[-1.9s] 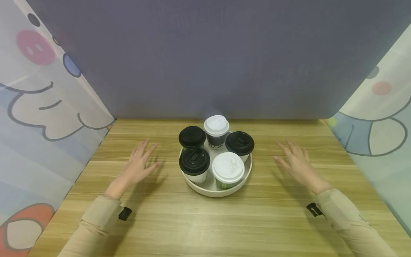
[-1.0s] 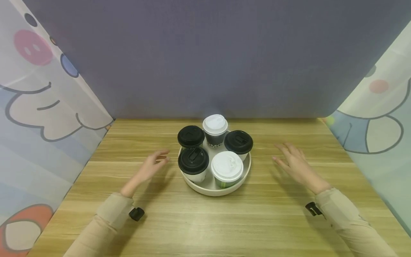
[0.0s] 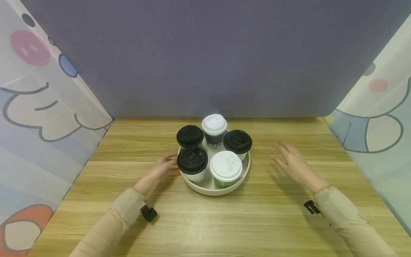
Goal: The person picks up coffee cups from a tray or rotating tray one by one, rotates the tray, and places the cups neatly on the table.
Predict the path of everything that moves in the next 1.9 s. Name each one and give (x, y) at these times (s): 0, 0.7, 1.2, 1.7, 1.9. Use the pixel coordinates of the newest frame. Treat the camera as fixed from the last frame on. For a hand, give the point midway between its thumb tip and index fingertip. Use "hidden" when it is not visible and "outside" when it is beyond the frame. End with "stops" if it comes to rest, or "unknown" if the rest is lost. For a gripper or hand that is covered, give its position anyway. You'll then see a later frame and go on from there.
right hand: (275, 151) (264, 142) (249, 138) (242, 142) (240, 144)

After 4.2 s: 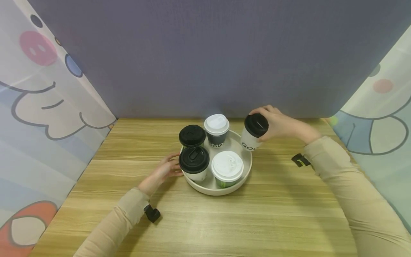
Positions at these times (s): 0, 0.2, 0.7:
white GOOD cup with black lid: (254, 132) (260, 130) (273, 128)
right hand: (257, 128) (262, 125) (275, 120)

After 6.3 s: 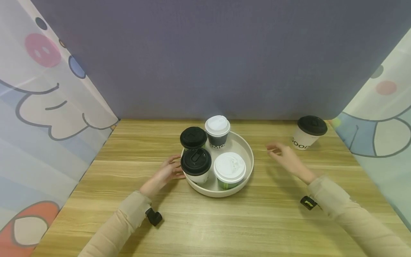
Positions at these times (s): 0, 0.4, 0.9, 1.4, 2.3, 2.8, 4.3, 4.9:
green cup with white lid: (229, 171) (229, 171) (229, 171) (231, 170) (234, 168) (237, 166) (241, 161) (241, 161)
white cup with black lid: (196, 166) (196, 166) (196, 166) (197, 167) (200, 168) (203, 170) (211, 172) (211, 172)
green cup with black lid: (193, 140) (193, 140) (193, 140) (193, 140) (192, 144) (191, 148) (191, 154) (190, 154)
dark cup with white lid: (217, 132) (217, 132) (217, 132) (217, 132) (214, 132) (211, 132) (205, 134) (205, 134)
right hand: (271, 150) (264, 157) (257, 165) (253, 167) (255, 163) (254, 159) (253, 152) (258, 154)

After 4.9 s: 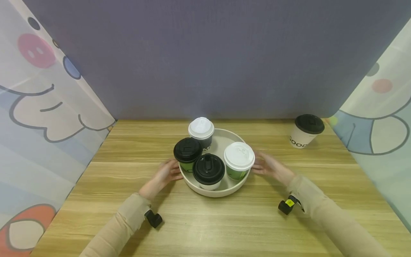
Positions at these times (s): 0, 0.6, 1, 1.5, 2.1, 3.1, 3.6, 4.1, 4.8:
green cup with white lid: (239, 161) (240, 159) (240, 158) (240, 157) (241, 157) (241, 152) (241, 150) stops
white cup with black lid: (209, 172) (211, 172) (213, 172) (214, 172) (215, 172) (220, 172) (223, 171) (226, 171) (226, 171)
green cup with black lid: (187, 154) (188, 156) (189, 157) (189, 158) (189, 159) (192, 163) (194, 164) stops
dark cup with white lid: (202, 133) (200, 134) (200, 135) (199, 135) (198, 135) (195, 137) (193, 138) stops
right hand: (256, 153) (256, 163) (256, 168) (253, 170) (252, 170) (254, 165) (254, 162) (253, 159) (254, 159)

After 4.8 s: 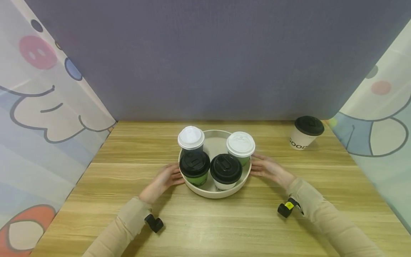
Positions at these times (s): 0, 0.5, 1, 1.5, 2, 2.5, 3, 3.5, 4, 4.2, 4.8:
green cup with white lid: (240, 149) (240, 149) (240, 149) (240, 149) (240, 149) (240, 149) (239, 149) (239, 144) (244, 135) (249, 131) (262, 127)
right hand: (253, 160) (259, 158) (261, 147) (254, 136) (241, 138) (233, 140) (231, 143) (233, 138) (240, 124) (245, 120) (260, 115)

